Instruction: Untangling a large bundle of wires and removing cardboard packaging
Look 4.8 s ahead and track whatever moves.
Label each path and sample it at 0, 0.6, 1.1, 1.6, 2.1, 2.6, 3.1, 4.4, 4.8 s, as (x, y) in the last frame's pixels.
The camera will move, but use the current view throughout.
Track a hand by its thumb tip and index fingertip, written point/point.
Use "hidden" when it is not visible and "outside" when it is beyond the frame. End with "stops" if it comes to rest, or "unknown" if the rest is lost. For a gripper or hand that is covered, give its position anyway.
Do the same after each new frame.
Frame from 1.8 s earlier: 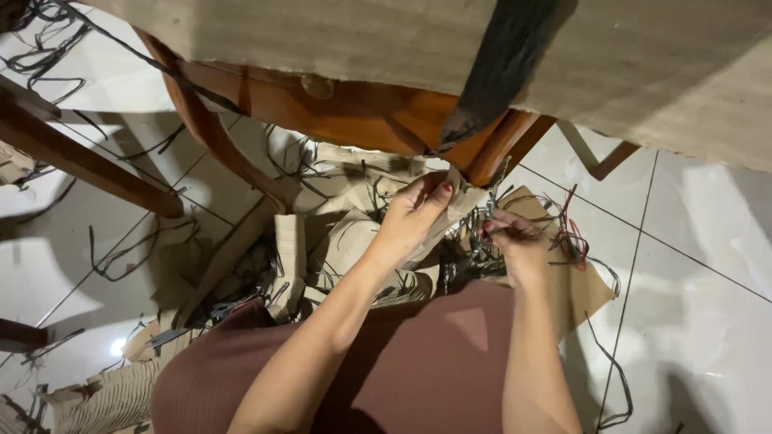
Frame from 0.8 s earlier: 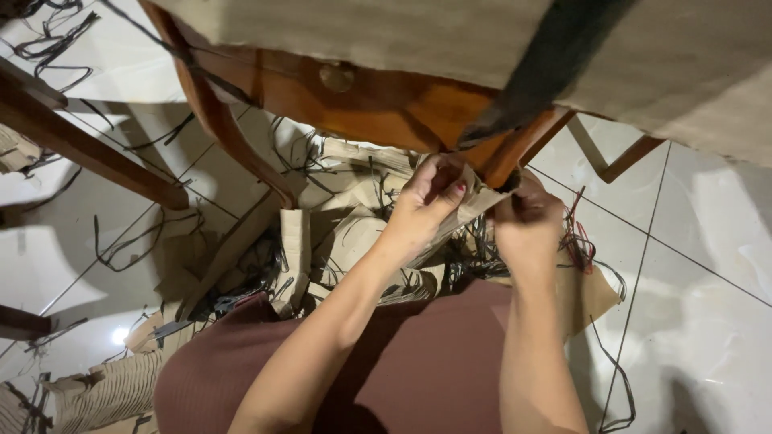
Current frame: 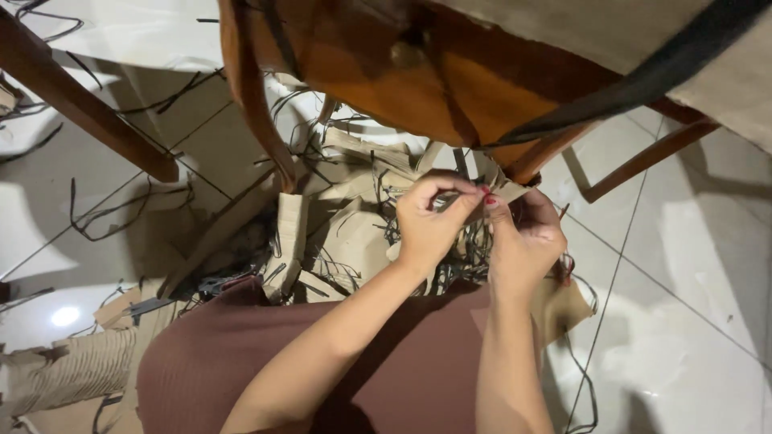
black plastic tie string: (487, 193) (510, 215) (517, 238) (521, 228) (516, 240) (523, 229) (510, 224) (515, 226) (494, 212)
left hand: (487, 191)/(476, 192) (506, 225)/(515, 234) (499, 227)/(517, 221) (500, 217)/(510, 217) (485, 217)/(515, 216) (505, 225)/(519, 214) (498, 208)/(514, 206) (490, 223)/(499, 229) (475, 191)/(479, 223)
right hand: (492, 195)/(517, 189) (515, 208)/(520, 202) (502, 219)/(513, 217) (524, 234)/(546, 231) (526, 242)/(531, 246) (536, 234)/(537, 240) (510, 242)/(519, 231) (528, 224)/(528, 214) (523, 232)/(519, 238)

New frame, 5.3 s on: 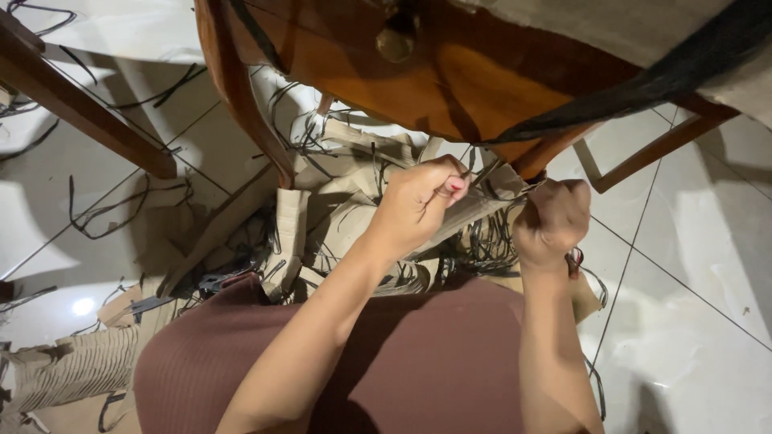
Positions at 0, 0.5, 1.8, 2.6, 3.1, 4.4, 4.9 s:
black plastic tie string: (495, 183) (492, 194) (512, 229) (512, 217) (504, 224) (502, 208) (496, 209)
left hand: (459, 177)/(455, 201) (456, 171)/(454, 202) (502, 212)/(513, 211) (506, 217)/(507, 217) (495, 219)/(515, 203) (474, 189)/(477, 177) (463, 189)/(468, 176)
right hand: (547, 189)/(527, 196) (521, 221)/(518, 241) (512, 204)/(517, 239) (527, 217)/(526, 224) (509, 224)/(504, 221) (519, 222)/(519, 224) (498, 231)/(498, 229)

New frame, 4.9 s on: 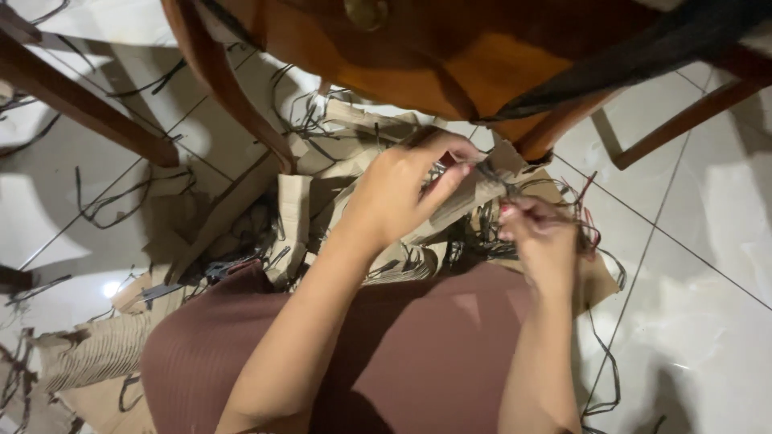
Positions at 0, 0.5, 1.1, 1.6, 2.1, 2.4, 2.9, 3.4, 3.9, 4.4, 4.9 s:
black plastic tie string: (507, 188) (496, 172) stops
black plastic tie string: hidden hidden hidden hidden (348, 230) (353, 229) (348, 214) (354, 212) (367, 209) (437, 235) (525, 207)
left hand: (467, 169)/(474, 154) (357, 249)/(351, 250) (341, 247)/(348, 243) (337, 242)/(341, 239) (334, 228)/(338, 231) (331, 233)/(338, 235) (331, 237)/(336, 207) (343, 183)/(349, 191) (349, 175)/(360, 178) (305, 156)/(337, 156) (395, 218)/(429, 207)
right hand: (510, 212)/(509, 210) (398, 253)/(395, 248) (369, 231)/(365, 227) (386, 225)/(386, 207) (372, 230)/(360, 227) (370, 247)/(381, 227) (366, 244)/(360, 223) (384, 240)/(380, 227) (375, 237)/(366, 212) (461, 246)/(457, 244) (519, 194)/(518, 191)

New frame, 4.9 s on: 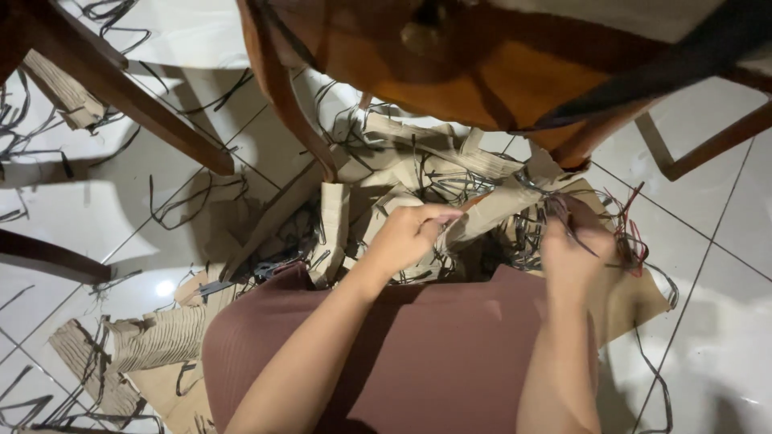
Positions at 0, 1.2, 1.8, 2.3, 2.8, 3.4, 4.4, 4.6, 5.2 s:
black plastic tie string: (562, 217) (525, 224) (523, 221) (514, 224) (515, 221) (521, 228) (513, 232) (508, 235) (501, 230)
long cardboard wrapping strip: (497, 207) (501, 203) (495, 205) (509, 196) stops
left hand: (432, 225)/(465, 215) (484, 208)/(481, 191) (442, 187)/(453, 187) (501, 246)/(505, 251) (535, 270)/(541, 265) (512, 228)/(519, 222) (509, 231)/(519, 231) (512, 231)/(519, 235) (493, 237)/(502, 239)
right hand: (555, 204)/(555, 201) (501, 220)/(510, 206) (494, 217)/(512, 203) (493, 214)/(512, 208) (513, 230)/(526, 214) (529, 240)/(536, 224) (524, 237)/(525, 227) (514, 233)/(514, 224) (517, 239)/(515, 223)

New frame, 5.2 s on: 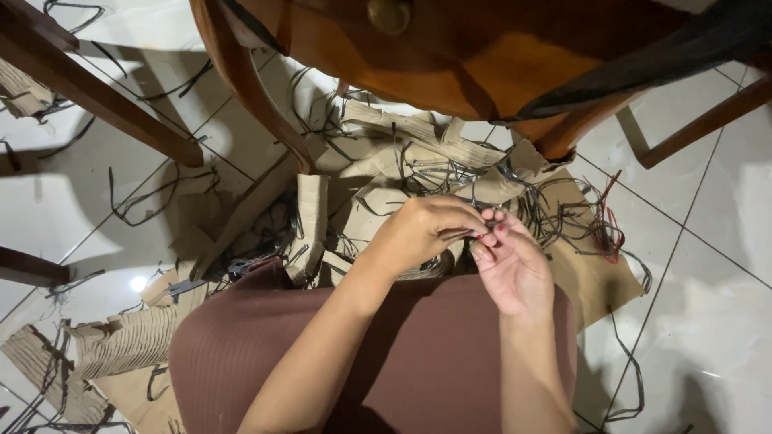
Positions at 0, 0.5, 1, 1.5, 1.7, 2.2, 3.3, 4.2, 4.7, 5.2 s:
black plastic tie string: (482, 223) (483, 219) (493, 221) (485, 195) (488, 198) (489, 207) (485, 205) (488, 204) (487, 206) (482, 216)
left hand: (475, 231)/(484, 233) (474, 223)/(480, 223) (449, 178)/(459, 210) (459, 168)/(455, 202) (465, 182)/(457, 209) (481, 217)/(482, 221) (454, 212)/(451, 198) (479, 199)/(478, 199) (477, 192)/(476, 193) (486, 207)/(490, 203)
right hand: (499, 231)/(496, 215) (509, 215)/(500, 222) (534, 240)/(507, 248) (515, 207)/(503, 208) (511, 201)/(506, 208) (506, 202)/(500, 208) (517, 200)/(507, 204) (502, 206)/(509, 204) (504, 211)/(505, 211) (487, 230)/(491, 231)

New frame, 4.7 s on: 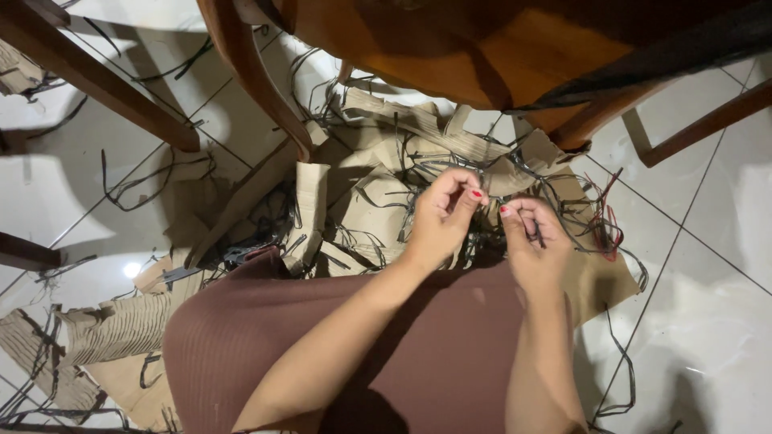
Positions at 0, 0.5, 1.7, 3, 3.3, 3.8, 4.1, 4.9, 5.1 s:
black plastic tie string: (492, 201) (487, 212) (483, 188) (495, 199) (475, 196) stops
black plastic tie string: hidden hidden hidden hidden hidden hidden hidden (388, 209) (405, 209)
left hand: (481, 186)/(480, 188) (490, 202)/(494, 198) (488, 212)/(482, 173) (462, 191)/(442, 174) (428, 187)/(438, 190) (349, 211)/(355, 228) (379, 217)/(371, 223) (391, 240)/(382, 225) (413, 238)/(409, 226)
right hand: (507, 207)/(508, 208) (491, 226)/(494, 227) (502, 205)/(496, 202) (527, 206)/(525, 204) (482, 226)/(488, 225) (393, 253)/(397, 249) (399, 251)/(405, 245) (407, 225)/(400, 212) (426, 217)/(423, 203)

